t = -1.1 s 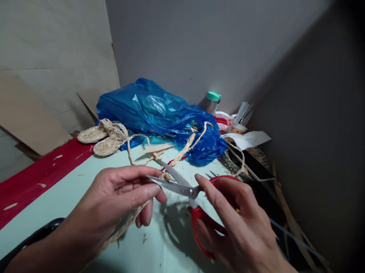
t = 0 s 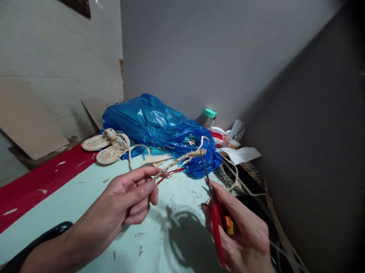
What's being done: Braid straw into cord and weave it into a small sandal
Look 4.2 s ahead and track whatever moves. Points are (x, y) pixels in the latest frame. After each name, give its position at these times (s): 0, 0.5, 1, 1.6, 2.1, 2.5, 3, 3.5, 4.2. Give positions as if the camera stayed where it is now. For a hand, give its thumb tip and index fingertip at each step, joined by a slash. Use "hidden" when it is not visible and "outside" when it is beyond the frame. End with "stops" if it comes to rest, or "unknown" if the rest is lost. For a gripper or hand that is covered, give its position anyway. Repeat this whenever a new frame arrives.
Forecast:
red-handled scissors: (213, 197) (192, 205) (196, 206) (195, 207) (193, 209) (200, 205) (197, 206) (199, 207) (244, 190)
braided straw cord: (157, 177) (156, 184) (161, 190) (157, 191) (162, 192) (162, 193) (160, 190) (164, 191) (171, 206)
left hand: (161, 178)/(159, 174) (161, 187)/(164, 182) (168, 191)/(171, 204) (164, 191)/(165, 190) (168, 197)/(171, 205) (166, 191)/(169, 194) (163, 193)/(165, 185) (164, 195)/(167, 192) (168, 206)/(166, 211)
right hand: (208, 207)/(210, 184) (197, 217)/(195, 194) (205, 213)/(199, 195) (201, 217)/(196, 194) (202, 212)/(198, 195) (210, 209)/(206, 196) (199, 216)/(197, 194) (208, 210)/(203, 197) (217, 198)/(226, 182)

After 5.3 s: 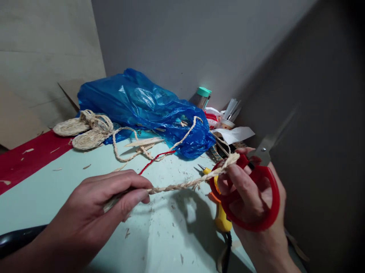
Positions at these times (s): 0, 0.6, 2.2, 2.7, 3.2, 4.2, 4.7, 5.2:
red-handled scissors: (259, 161) (187, 187) (183, 192) (184, 193) (181, 201) (219, 173) (213, 176) (192, 187)
braided straw cord: (154, 190) (142, 170) (131, 171) (130, 173) (129, 174) (133, 169) (138, 167) (133, 165)
left hand: (151, 190)/(152, 194) (139, 173)/(146, 163) (125, 167)/(126, 170) unknown
right hand: (230, 163)/(236, 154) (190, 200)/(189, 171) (191, 195)/(184, 175) (198, 198)/(187, 177) (193, 206)/(181, 185) (199, 177)/(202, 166) (198, 178)/(197, 169) (197, 195)/(196, 170)

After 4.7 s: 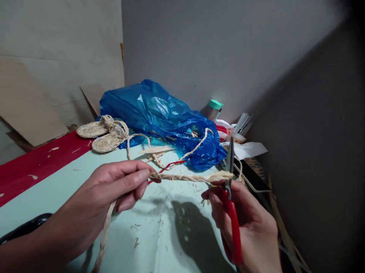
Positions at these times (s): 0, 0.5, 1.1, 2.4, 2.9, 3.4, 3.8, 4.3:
red-handled scissors: (228, 193) (206, 203) (202, 199) (294, 178) (302, 177) (286, 176) (239, 195) (174, 207)
braided straw cord: (155, 176) (152, 175) (157, 180) (206, 205) (201, 200) (194, 185) (132, 116) (145, 140)
left hand: (153, 172)/(154, 181) (156, 174)/(160, 168) (165, 189)/(164, 171) (185, 221)/(178, 243) (173, 212)/(158, 235) (172, 198)/(163, 215) (123, 129)/(123, 136) (147, 149)/(148, 156)
right hand: (213, 194)/(212, 184) (210, 211)/(211, 185) (213, 205)/(208, 187) (272, 171)/(269, 168) (274, 169)/(277, 167) (265, 167)/(263, 168) (220, 186)/(224, 171) (187, 224)/(176, 203)

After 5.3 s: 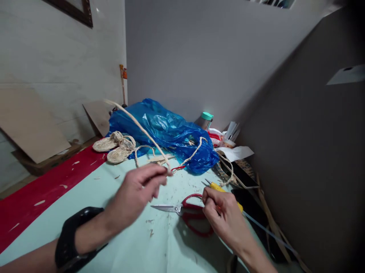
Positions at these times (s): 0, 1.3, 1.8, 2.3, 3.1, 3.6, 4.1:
braided straw cord: (155, 144) (205, 208) (203, 199) (225, 216) (236, 226) (206, 207) (275, 205)
left hand: (166, 177)/(172, 178) (186, 241)/(195, 251) (186, 232)/(195, 238) (190, 240)/(197, 236) (195, 145)/(191, 145) (194, 191)/(194, 192) (148, 157)/(148, 158)
right hand: (207, 200)/(211, 213) (211, 180)/(214, 181) (211, 176)/(211, 174) (232, 172)/(217, 170) (239, 176)/(219, 182) (230, 171)/(220, 174) (269, 166)/(256, 168)

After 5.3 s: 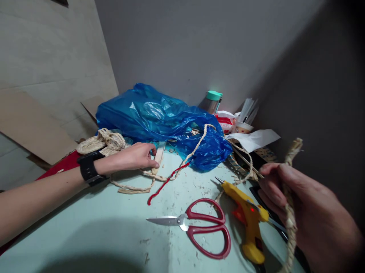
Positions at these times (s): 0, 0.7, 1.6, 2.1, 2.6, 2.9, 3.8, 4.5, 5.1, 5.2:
braided straw cord: (291, 224) (280, 237) (268, 234) (267, 248) (249, 236) (252, 234) (198, 265) (189, 208) (188, 202) (188, 200)
small woven straw sole with trailing braid: (149, 158) (158, 161) (162, 65) (192, 95) (159, 67) (159, 68) (166, 171) (159, 187) (160, 196) (159, 196)
flat pale straw husk strip: (158, 159) (173, 151) (171, 80) (194, 115) (170, 126) (168, 169) stops
left hand: (160, 164)/(155, 158) (168, 165)/(168, 155) (158, 77)/(161, 68) (179, 106)/(191, 104) (157, 102)/(174, 67) (165, 48)/(184, 35) (175, 174)/(173, 174) (175, 186)/(176, 187) (177, 191)/(182, 188) (177, 190)/(183, 188)
right hand: (274, 166)/(259, 174) (265, 171)/(247, 179) (260, 173)/(240, 185) (254, 177)/(234, 182) (233, 177)/(223, 182) (231, 172)/(223, 180) (187, 203)/(184, 228) (186, 218)/(195, 240) (195, 222)/(197, 231) (195, 220)/(197, 228)

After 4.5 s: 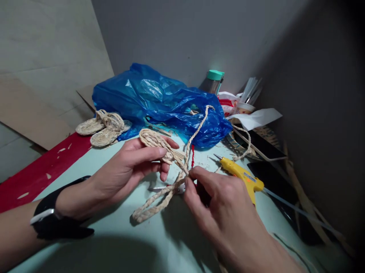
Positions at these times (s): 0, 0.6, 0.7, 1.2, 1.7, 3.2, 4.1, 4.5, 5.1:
braided straw cord: (187, 173) (186, 169) (186, 168) (188, 168) (183, 174) (209, 254) (183, 183) (176, 182) (200, 221)
small woven straw sole with trailing braid: (156, 144) (156, 154) (156, 154) (154, 168) (157, 172) (157, 184) (140, 180) (141, 178) (142, 166)
left hand: (172, 150)/(174, 150) (175, 155)/(180, 153) (175, 155)/(181, 153) (168, 160)/(178, 159) (172, 175)/(176, 176) (171, 175)/(174, 182) (158, 171)/(163, 176) (160, 173)/(163, 170) (150, 150)/(152, 146)
right hand: (184, 181)/(193, 199) (193, 185)/(194, 193) (192, 184)/(194, 191) (194, 182)/(197, 190) (192, 186)/(193, 194) (185, 182)/(189, 193) (182, 189)/(184, 187) (184, 186)/(179, 186) (181, 179)/(185, 183)

